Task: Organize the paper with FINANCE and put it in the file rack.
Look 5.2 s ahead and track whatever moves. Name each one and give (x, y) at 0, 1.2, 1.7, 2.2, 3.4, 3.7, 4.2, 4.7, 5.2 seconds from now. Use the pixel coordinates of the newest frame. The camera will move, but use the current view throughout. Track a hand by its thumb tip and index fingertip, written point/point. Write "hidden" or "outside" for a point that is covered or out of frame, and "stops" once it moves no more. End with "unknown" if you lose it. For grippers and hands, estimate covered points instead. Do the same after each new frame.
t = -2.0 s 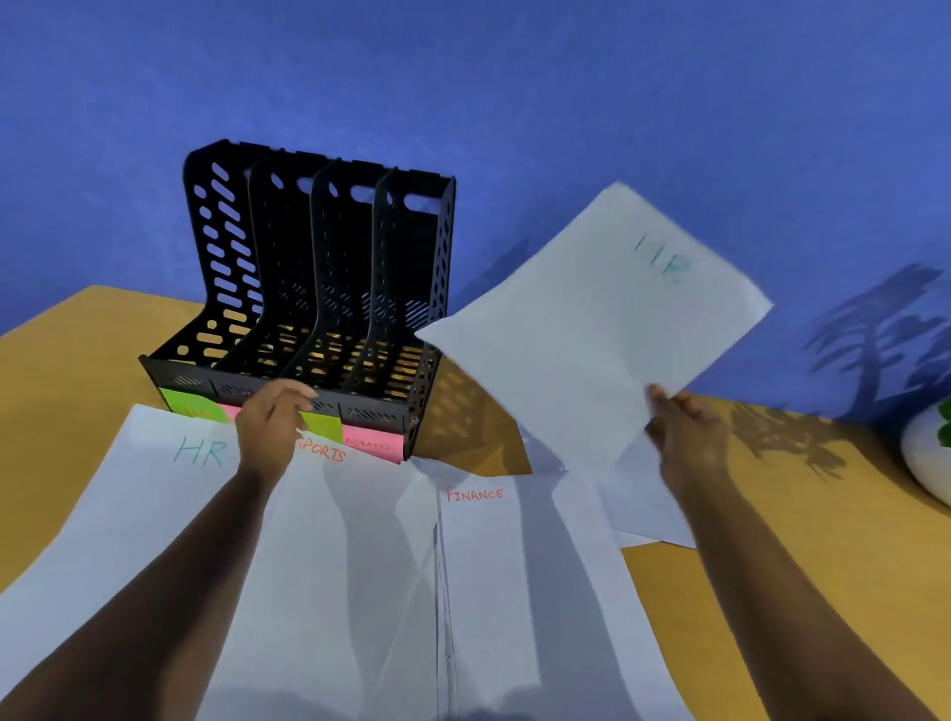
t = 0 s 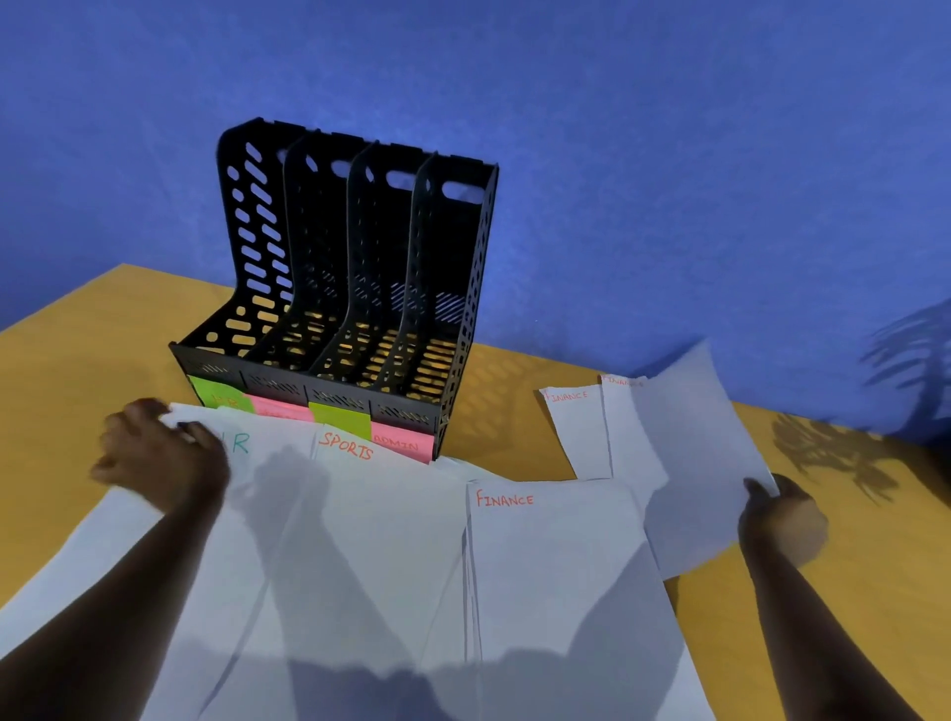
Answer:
white papers marked FINANCE: (681, 464) (617, 592) (600, 617) (606, 615) (554, 492) (532, 456) (517, 330) (378, 255) (350, 250)
white papers marked HR: (171, 557) (142, 557) stops
left hand: (178, 438)/(154, 413) (495, 517)/(496, 556) (480, 537)/(489, 513) (547, 548)/(537, 531) (477, 405)/(479, 405) (430, 420)/(435, 409) (355, 480)/(351, 445) (368, 487)/(355, 454) (368, 470)/(363, 457)
right hand: (758, 482)/(768, 486) (685, 676)/(711, 669) (674, 652)/(704, 639) (635, 590)/(642, 577) (591, 489)/(597, 453) (568, 441)/(558, 415) (565, 336)/(567, 343) (449, 288)/(422, 282) (409, 321)/(408, 268)

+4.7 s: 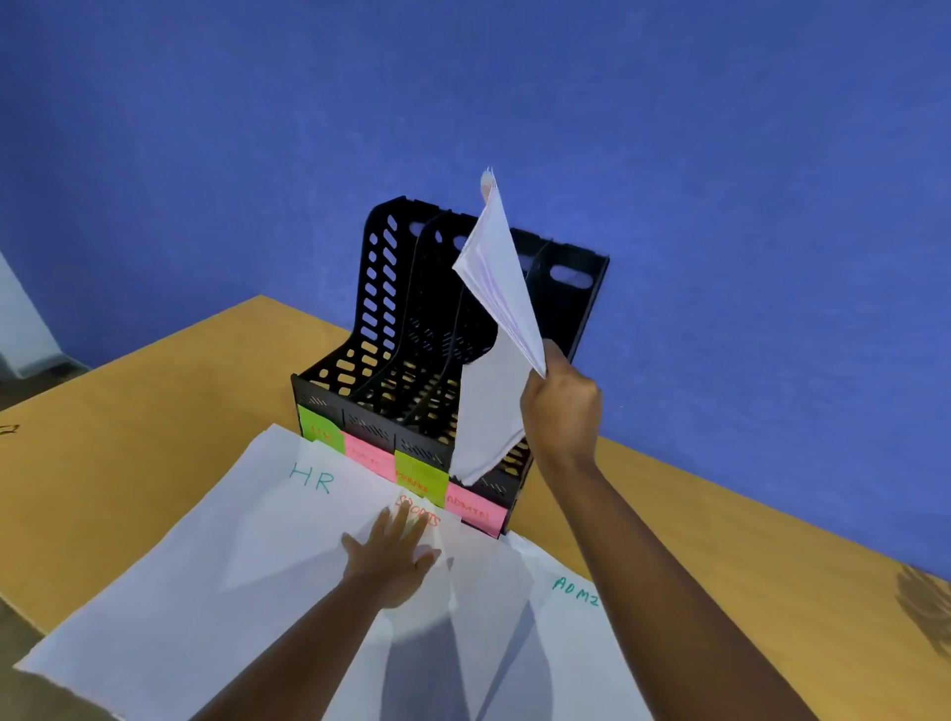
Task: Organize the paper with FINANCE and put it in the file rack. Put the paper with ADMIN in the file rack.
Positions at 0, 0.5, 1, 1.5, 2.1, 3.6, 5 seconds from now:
white papers marked FINANCE: (498, 334) (465, 320) (479, 330) (495, 329) (449, 364) stops
white papers marked ADMIN: (565, 647) (565, 647) (565, 647) (565, 647) (565, 647) outside (620, 625)
left hand: (434, 548)/(426, 509) (437, 529)/(432, 514) (435, 536)/(429, 512) (434, 535)/(429, 510) (407, 528)/(416, 500) (419, 587)/(357, 537) (542, 497)/(540, 481)
right hand: (555, 371)/(528, 361) (504, 391)/(512, 342) (479, 405)/(497, 382) (484, 398)/(510, 371) (533, 493)/(545, 512) (577, 666)/(623, 655) (730, 640)/(711, 605)

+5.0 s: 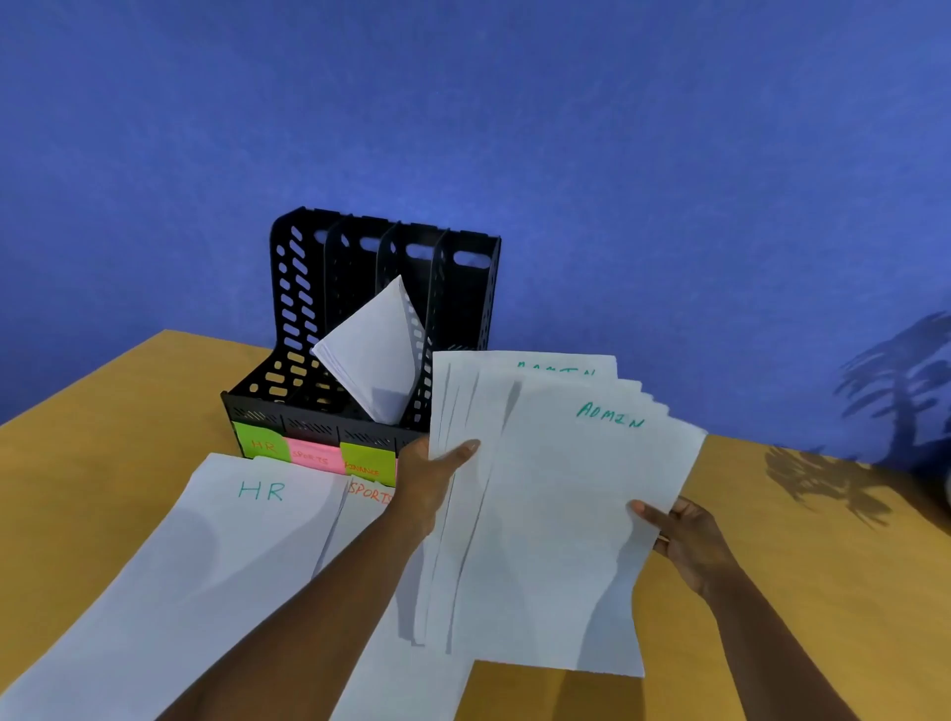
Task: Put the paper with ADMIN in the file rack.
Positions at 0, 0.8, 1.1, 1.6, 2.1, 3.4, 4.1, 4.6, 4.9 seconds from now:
white papers marked ADMIN: (547, 513) (553, 514) (560, 513) (561, 519) (580, 511) (626, 425) (569, 412) (517, 300) (450, 334)
left hand: (476, 444)/(472, 432) (481, 447)/(473, 429) (467, 430)/(477, 426) (473, 436)/(461, 420) (449, 419)/(453, 411) (552, 439)/(551, 390) (458, 409)/(437, 393) (449, 401)/(434, 386) (438, 439)/(441, 423)
right hand: (633, 510)/(624, 499) (623, 506)/(621, 495) (639, 500)/(633, 493) (626, 503)/(631, 495) (681, 514)/(689, 504) (619, 441)/(634, 427) (616, 401)/(610, 394) (532, 336)/(535, 323) (484, 335)/(508, 308)

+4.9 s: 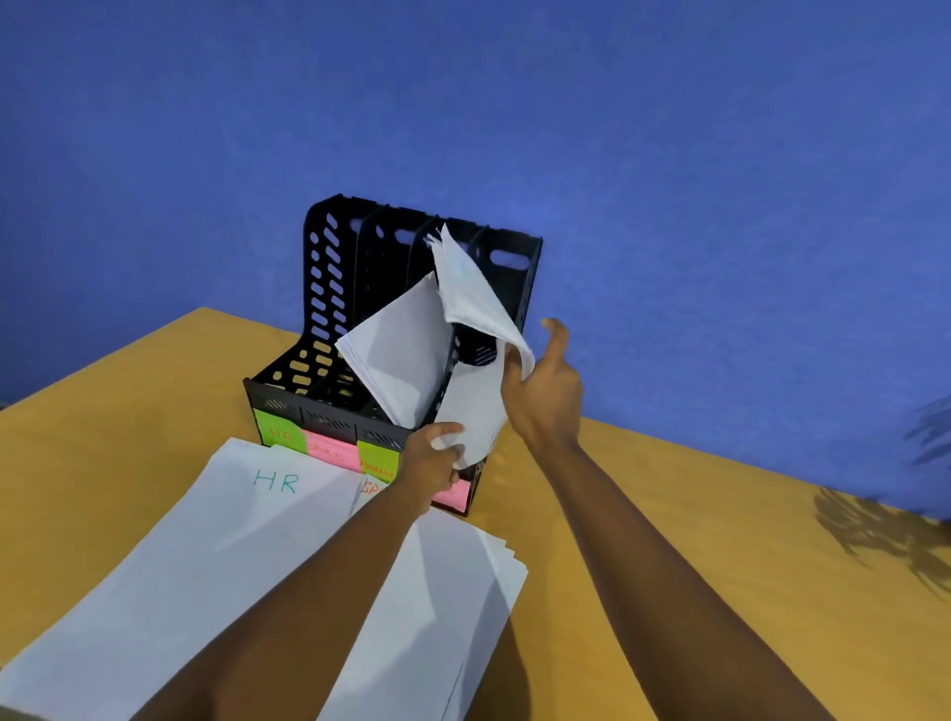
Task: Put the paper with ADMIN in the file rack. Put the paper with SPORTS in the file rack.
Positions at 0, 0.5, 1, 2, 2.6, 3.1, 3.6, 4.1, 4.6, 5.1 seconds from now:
white papers marked ADMIN: (478, 345) (467, 321) (471, 332) (452, 361) stops
white papers marked SPORTS: (423, 617) (423, 617) (423, 617) (391, 620) (392, 633) (500, 608) (524, 557) (534, 542) (530, 545) (537, 532)
left hand: (457, 449)/(462, 431) (434, 427)/(446, 425) (442, 427)/(443, 434) (348, 513)/(349, 529) (382, 554)/(368, 566) (411, 498)/(416, 486) (472, 497)/(475, 484) (450, 479)/(458, 468) (451, 467)/(450, 456) (482, 468)/(481, 451)
right hand: (516, 346)/(544, 317) (490, 400)/(502, 334) (500, 413)/(509, 345) (483, 542)/(504, 562) (451, 592)/(482, 561) (562, 527)/(565, 493) (604, 499)/(629, 454) (615, 530)/(613, 518) (615, 550)/(613, 526) (592, 524)/(606, 504)

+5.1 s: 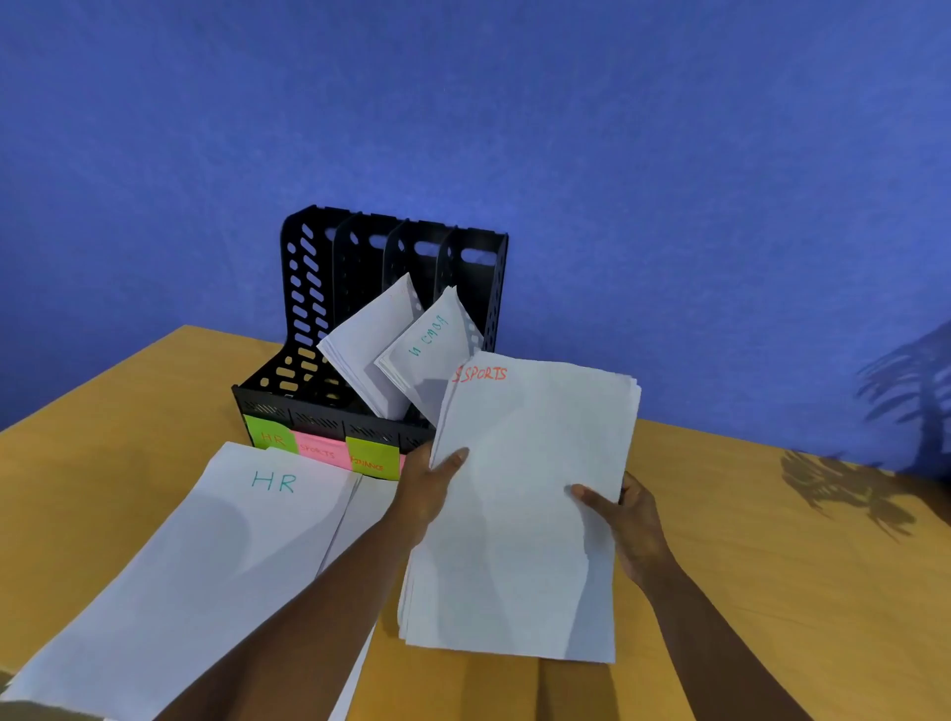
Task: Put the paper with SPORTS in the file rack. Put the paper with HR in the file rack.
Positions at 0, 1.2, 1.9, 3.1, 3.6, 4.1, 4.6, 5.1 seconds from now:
white papers marked SPORTS: (520, 505) (476, 430) (388, 211) (352, 307) (322, 312) stops
white papers marked HR: (193, 580) (193, 580) (193, 580) (193, 580) (193, 580) (320, 604) (417, 608) (535, 446)
left hand: (464, 449)/(463, 435) (406, 370)/(405, 363) (369, 393)/(353, 367) (321, 390)/(340, 405) (176, 513)/(144, 527) (263, 543)/(230, 555) (402, 545)/(402, 534) (492, 430)/(493, 409)
right hand: (569, 492)/(580, 472) (525, 411)/(544, 437) (414, 241)/(421, 230) (331, 361)/(358, 336) (390, 501)/(394, 488) (366, 555)/(410, 552) (455, 582)/(496, 555) (579, 471)/(584, 474)

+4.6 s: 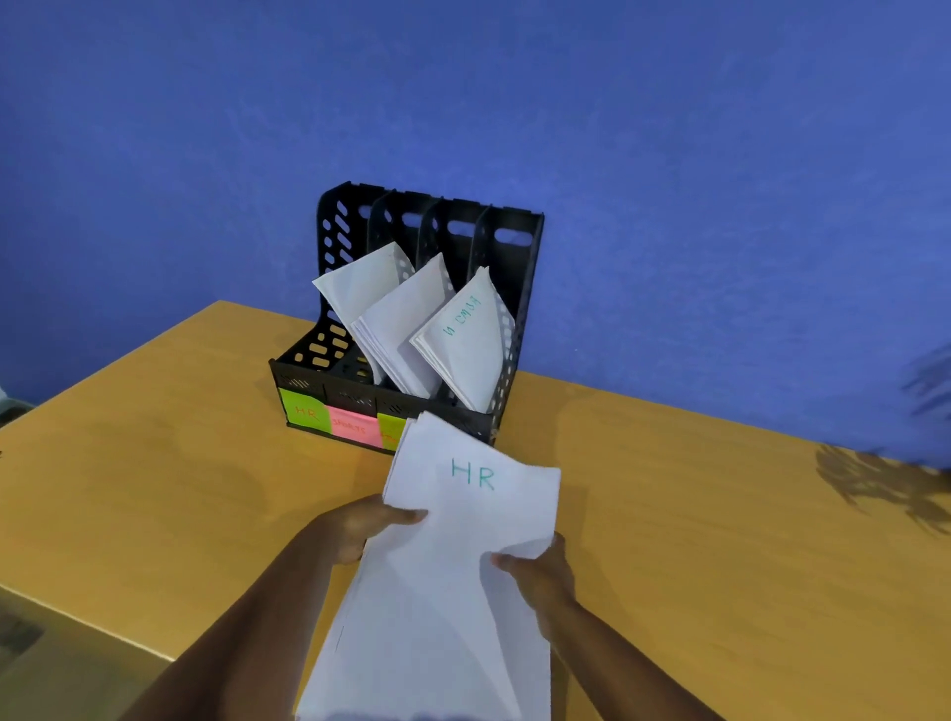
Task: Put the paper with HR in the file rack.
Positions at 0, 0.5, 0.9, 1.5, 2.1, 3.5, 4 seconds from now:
white papers marked HR: (446, 580) (583, 431) (575, 445) (462, 379) (353, 180) (312, 273) (312, 273)
left hand: (434, 519)/(432, 509) (526, 410)/(528, 389) (512, 424)/(511, 415) (338, 357)/(355, 350) (385, 338)/(362, 320) (331, 342)/(335, 347) (323, 346)/(327, 347)
right hand: (483, 557)/(522, 534) (614, 454)/(620, 457) (584, 469)/(600, 459) (522, 360)/(527, 374) (390, 208)/(403, 181) (329, 318)/(341, 283) (409, 302)/(404, 288)

